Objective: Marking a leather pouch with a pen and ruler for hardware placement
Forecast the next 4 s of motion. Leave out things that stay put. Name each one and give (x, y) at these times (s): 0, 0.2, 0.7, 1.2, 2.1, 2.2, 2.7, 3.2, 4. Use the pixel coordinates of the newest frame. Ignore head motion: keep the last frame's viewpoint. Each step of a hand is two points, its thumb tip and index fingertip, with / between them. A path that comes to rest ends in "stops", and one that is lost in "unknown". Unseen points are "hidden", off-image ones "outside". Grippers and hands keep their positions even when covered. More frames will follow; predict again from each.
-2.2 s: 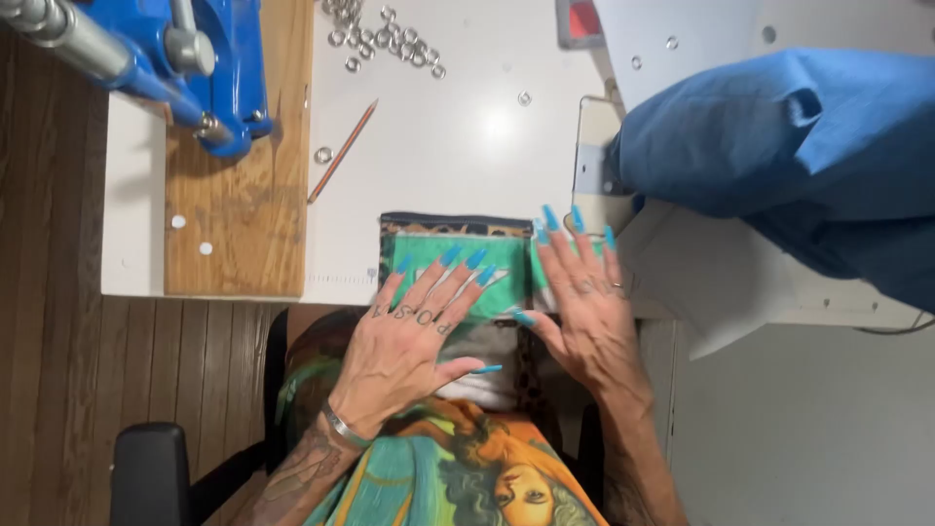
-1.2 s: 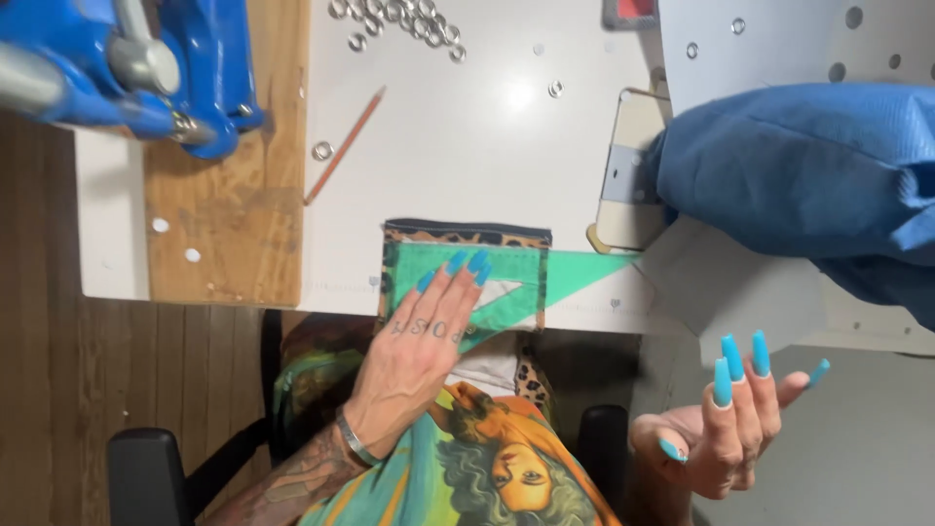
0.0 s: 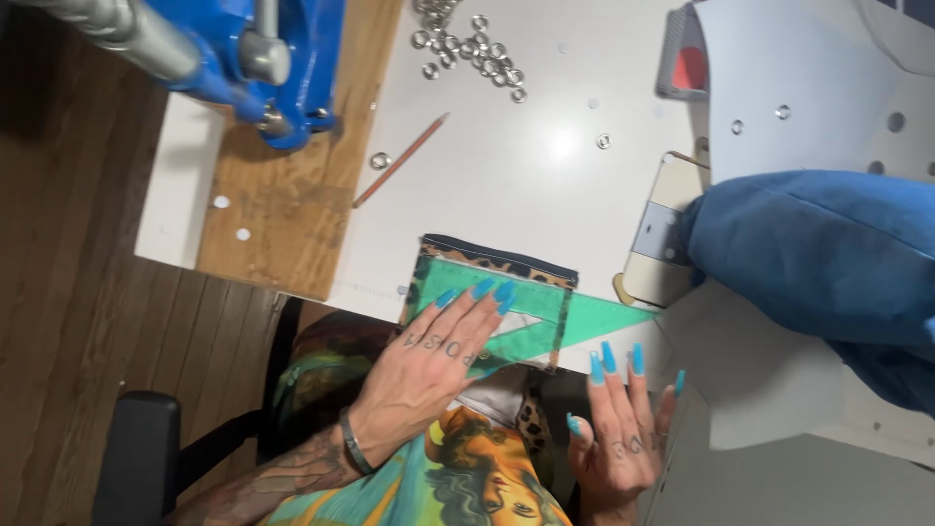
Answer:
green triangular ruler: (504, 316) (500, 317) (499, 321) (500, 323) (506, 324) (506, 325) (507, 324) (504, 323) (513, 266)
leopard-trimmed zipper pouch: (489, 304) (487, 304) (485, 306) (486, 308) (491, 309) (491, 310) (491, 310) (490, 310) (502, 266)
left hand: (477, 374)/(500, 312) (468, 365)/(497, 312) (485, 383)/(491, 316) (487, 386)/(493, 326) (491, 383)/(499, 326) (491, 383)/(499, 325) (492, 380)/(501, 326) (492, 381)/(498, 326) (492, 313)/(512, 263)
right hand: (577, 418)/(587, 377) (548, 398)/(564, 359) (564, 407)/(579, 367) (559, 408)/(575, 368) (565, 401)/(581, 359) (563, 402)/(580, 359) (559, 398)/(575, 356) (560, 400)/(576, 357) (527, 393)/(525, 354)

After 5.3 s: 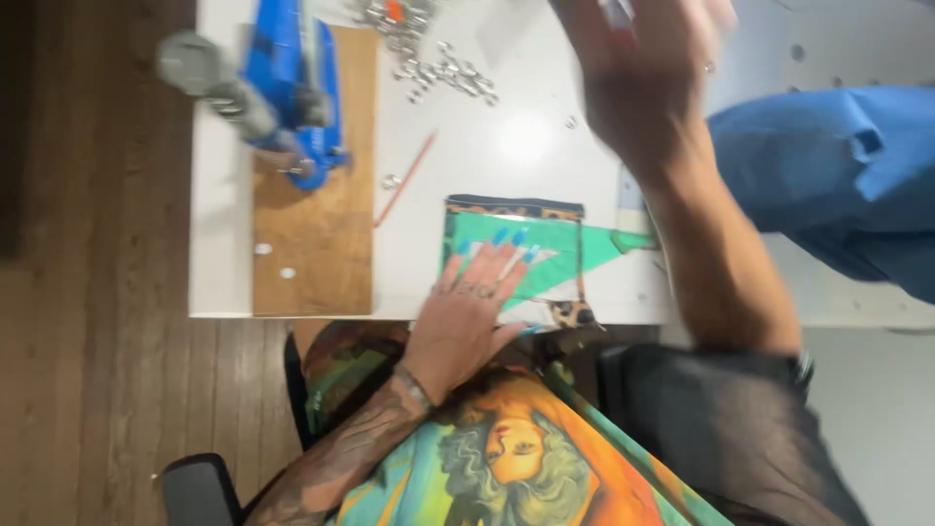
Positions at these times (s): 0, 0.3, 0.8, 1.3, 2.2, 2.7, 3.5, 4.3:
green triangular ruler: (519, 253) (524, 262) (518, 266) (512, 268) (506, 272) (506, 274) (517, 270) (522, 270)
clear ballpoint pen: (619, 20) (686, 280) (641, 305) (596, 348) (610, 353) (616, 350) (623, 347) (620, 337)
left hand: (526, 329)/(526, 262) (488, 307)/(527, 267) (505, 323)/(515, 280) (507, 324)/(505, 285) (496, 330)/(500, 293) (497, 332)/(499, 295) (504, 328)/(511, 290) (508, 325)/(517, 291)
right hand: outside (693, 273)/(705, 258) (616, 283)/(625, 256) (569, 329)/(571, 304) (577, 335)/(596, 301) (582, 328)/(604, 294) (592, 323)/(612, 291) (590, 317)/(608, 283)

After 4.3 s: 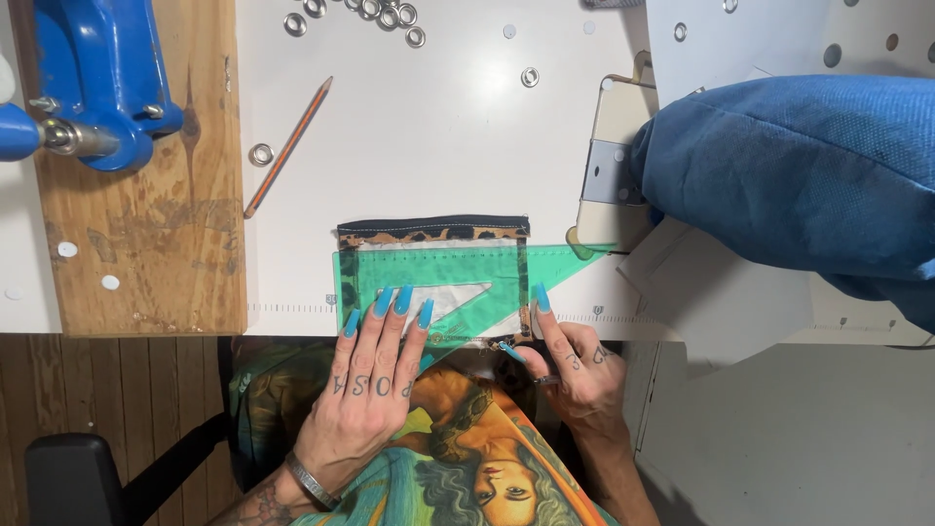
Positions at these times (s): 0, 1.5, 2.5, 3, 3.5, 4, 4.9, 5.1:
green triangular ruler: (432, 292) (423, 300) (423, 302) (420, 303) (410, 307) (405, 311) (411, 307) (413, 304)
left hand: (407, 365)/(421, 322) (400, 372)/(411, 327) (400, 374)/(410, 330) (395, 373)/(407, 333) (388, 382)/(399, 334) (381, 378)/(391, 339) (390, 380)/(400, 335) (390, 379)/(401, 335)
right hand: (518, 349)/(544, 310) (517, 343)/(532, 311) (516, 345)/(533, 312) (514, 340)/(520, 310) stops

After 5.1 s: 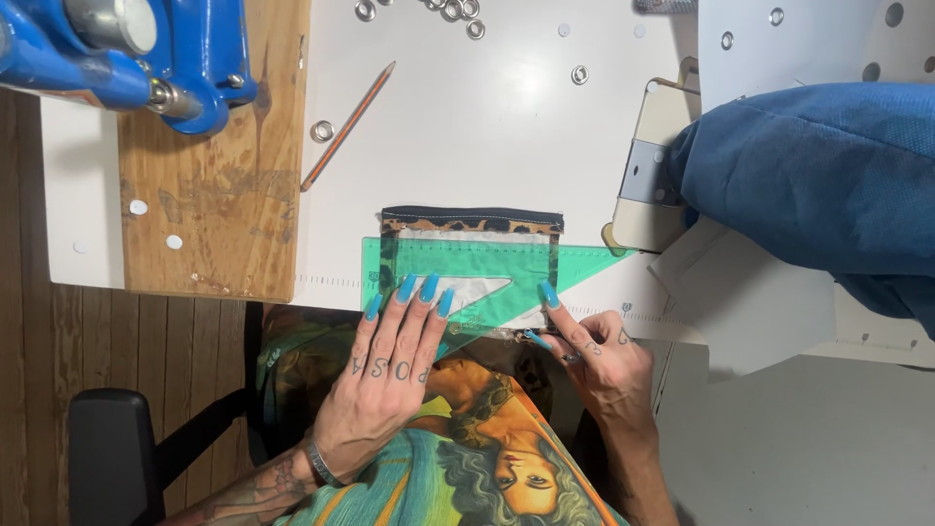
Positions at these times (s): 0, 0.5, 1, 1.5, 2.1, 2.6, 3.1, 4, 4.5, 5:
clear ballpoint pen: (574, 359) (574, 359) (600, 357) (722, 322) (696, 283) (580, 227) (533, 216) stops
right hand: (547, 329)/(551, 299) (548, 332)/(550, 300) (561, 356)/(578, 298) (716, 333)/(694, 321) (667, 259)/(667, 252) (542, 209)/(532, 222) (495, 213)/(499, 226) (495, 209)/(500, 238) (496, 211)/(499, 243) (492, 212)/(502, 225)

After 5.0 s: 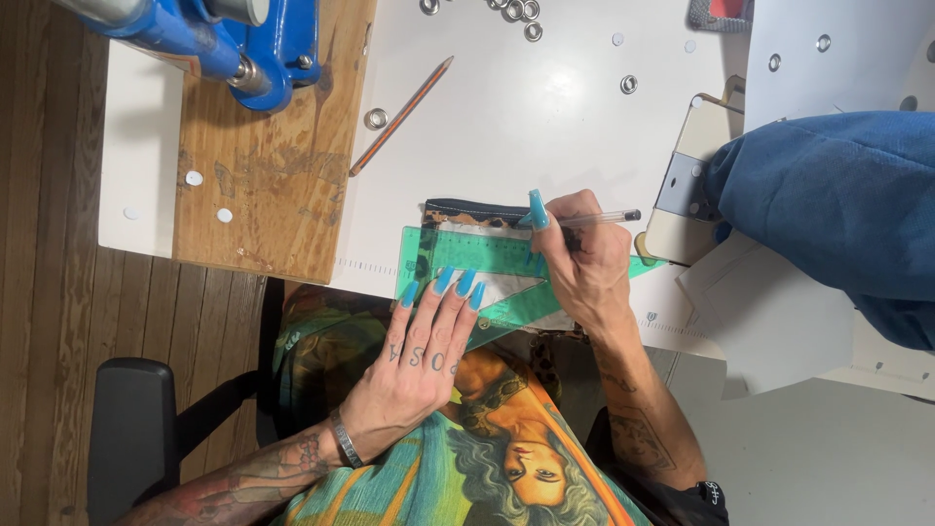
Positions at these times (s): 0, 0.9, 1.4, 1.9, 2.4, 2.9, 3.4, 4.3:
green triangular ruler: (488, 279) (488, 279) (488, 278) (488, 278) (487, 279) (485, 282) (478, 296) (455, 315)
clear ballpoint pen: (577, 219) (583, 220) (574, 223) (577, 223) (591, 219) (628, 205) (637, 193) (378, 150)
left hand: (455, 347)/(475, 305) (455, 346)/(473, 306) (457, 347)/(474, 305) (457, 347)/(474, 305) (455, 345)/(472, 306) (451, 344)/(471, 309) (444, 358)/(464, 319) (419, 368)/(439, 329)
right hand: (538, 214)/(544, 228) (542, 212)/(543, 235) (536, 219)/(546, 230) (537, 221)/(544, 231) (549, 212)/(542, 233) (600, 188)/(595, 185) (586, 180)/(595, 171) (372, 162)/(369, 163)

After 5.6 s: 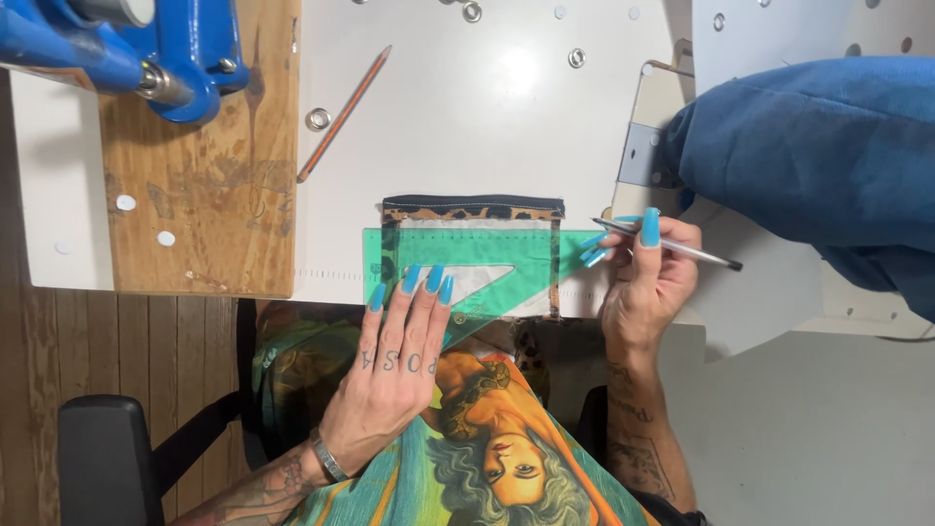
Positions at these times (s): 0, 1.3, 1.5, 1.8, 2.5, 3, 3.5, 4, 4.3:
clear ballpoint pen: (668, 243) (539, 211) (537, 207) (538, 207) (543, 205) (545, 205) (635, 202) (708, 236) (665, 229)
right hand: (650, 225)/(646, 228) (500, 206)/(504, 214) (500, 206)/(504, 209) (499, 204)/(507, 205) (503, 199)/(500, 230) (505, 199)/(504, 217) (601, 188)/(605, 197) (680, 215)/(676, 231) (635, 211)/(638, 221)

